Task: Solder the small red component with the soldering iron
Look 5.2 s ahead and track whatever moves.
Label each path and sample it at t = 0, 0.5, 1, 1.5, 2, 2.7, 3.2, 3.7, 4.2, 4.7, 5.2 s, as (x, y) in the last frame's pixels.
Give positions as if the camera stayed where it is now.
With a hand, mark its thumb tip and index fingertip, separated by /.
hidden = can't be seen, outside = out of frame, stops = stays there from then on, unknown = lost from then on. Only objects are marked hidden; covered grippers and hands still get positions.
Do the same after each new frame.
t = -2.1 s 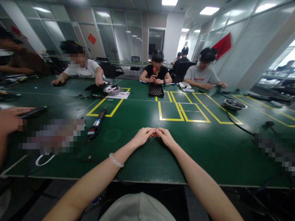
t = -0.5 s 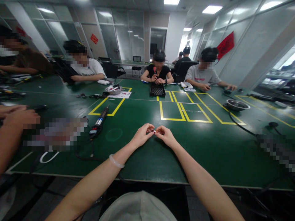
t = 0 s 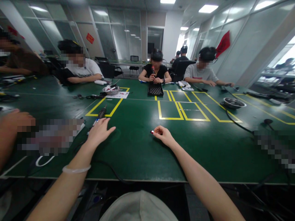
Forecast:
black and blue corded soldering iron: (98, 120) (102, 122) (140, 121) (150, 124) (150, 123) (150, 123) (150, 124) (140, 123) (108, 122) (97, 122) (98, 122)
small red component: (152, 132) (152, 133) (151, 132) (150, 134) (151, 134) (152, 133) (151, 134) (139, 133) (107, 132) (96, 130) (97, 127)
left hand: (114, 127)/(110, 120) (107, 130)/(100, 127) (142, 133)/(137, 126) (151, 137)/(149, 128) (153, 136)/(148, 129) (153, 135)/(148, 128) (151, 135)/(149, 126) (141, 135)/(141, 124) (110, 132)/(108, 123) (98, 132)/(97, 127) (100, 128)/(97, 128)

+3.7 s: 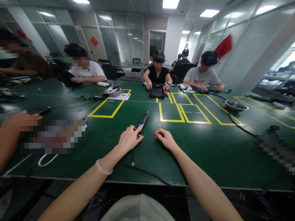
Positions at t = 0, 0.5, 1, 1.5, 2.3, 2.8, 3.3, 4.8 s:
black and blue corded soldering iron: (141, 125) (110, 124) (99, 123) (100, 123) (98, 124) (98, 124) (98, 124) (113, 124)
small red component: (140, 135) (108, 133) (97, 131) (99, 128) (154, 133) stops
left hand: (142, 136)/(142, 126) (111, 133)/(110, 125) (99, 133)/(98, 128) (102, 129)/(99, 129) (155, 136)/(155, 134) (155, 135)/(154, 134) (153, 136)/(154, 133) (117, 133)/(110, 130)

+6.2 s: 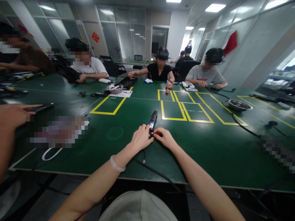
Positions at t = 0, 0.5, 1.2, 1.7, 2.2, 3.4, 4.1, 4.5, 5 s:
black and blue corded soldering iron: (152, 123) (152, 123) (136, 122) (102, 120) stops
small red component: (152, 134) (154, 133) (135, 132) (101, 128) (99, 128) (155, 130) stops
left hand: (153, 137)/(151, 129) (155, 134)/(149, 128) (137, 133)/(136, 123) (104, 128)/(101, 121) (101, 129)/(96, 127) (156, 131)/(157, 130) (154, 134)/(155, 131) stops
right hand: (155, 135)/(154, 135) (158, 133)/(154, 133) (159, 133)/(156, 134) (159, 134)/(156, 134) (159, 134)/(156, 134) (158, 133)/(157, 129) (156, 134)/(157, 132) stops

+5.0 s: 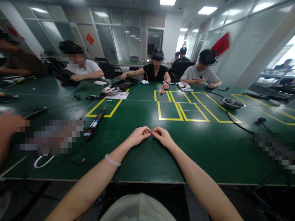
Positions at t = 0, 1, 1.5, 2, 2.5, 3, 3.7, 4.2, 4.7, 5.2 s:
black and blue corded soldering iron: (95, 123) (95, 123) (95, 123) (96, 123) (110, 123) (143, 124) (147, 125) (146, 125) (138, 124) (103, 124)
small red component: (152, 133) (151, 133) (150, 134) (150, 134) (150, 134) (150, 134) (147, 136) (148, 135) (136, 135) (101, 133)
left hand: (151, 135)/(151, 133) (150, 130)/(151, 133) (117, 122)/(115, 118) (98, 132)/(90, 132) (115, 133)/(106, 132) (145, 139)/(140, 133) (149, 138)/(147, 129) (150, 136)/(146, 127) (139, 135)/(137, 125) (105, 132)/(102, 124)

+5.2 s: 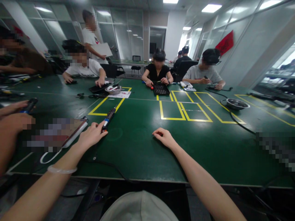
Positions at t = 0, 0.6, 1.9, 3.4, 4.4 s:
black and blue corded soldering iron: (106, 122) (100, 121) (101, 121) (117, 121) (151, 124)
small red component: (105, 131) (99, 130) (155, 132) (152, 133) (152, 134)
left hand: (108, 130)/(105, 122) (101, 130)/(97, 129) (155, 133)/(155, 128) (120, 131)/(113, 127) (154, 136)/(149, 131)

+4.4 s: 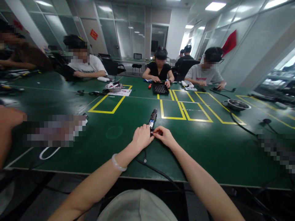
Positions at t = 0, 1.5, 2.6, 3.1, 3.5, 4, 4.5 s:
black and blue corded soldering iron: (152, 123) (116, 120) (102, 118) stops
small red component: (152, 133) (114, 129) (101, 124) (150, 129) (152, 131) stops
left hand: (154, 135)/(149, 130) (117, 130)/(116, 120) (102, 123)/(97, 124) (150, 128)/(151, 127) (154, 133)/(153, 129) (153, 134)/(155, 130) (152, 134)/(156, 128)

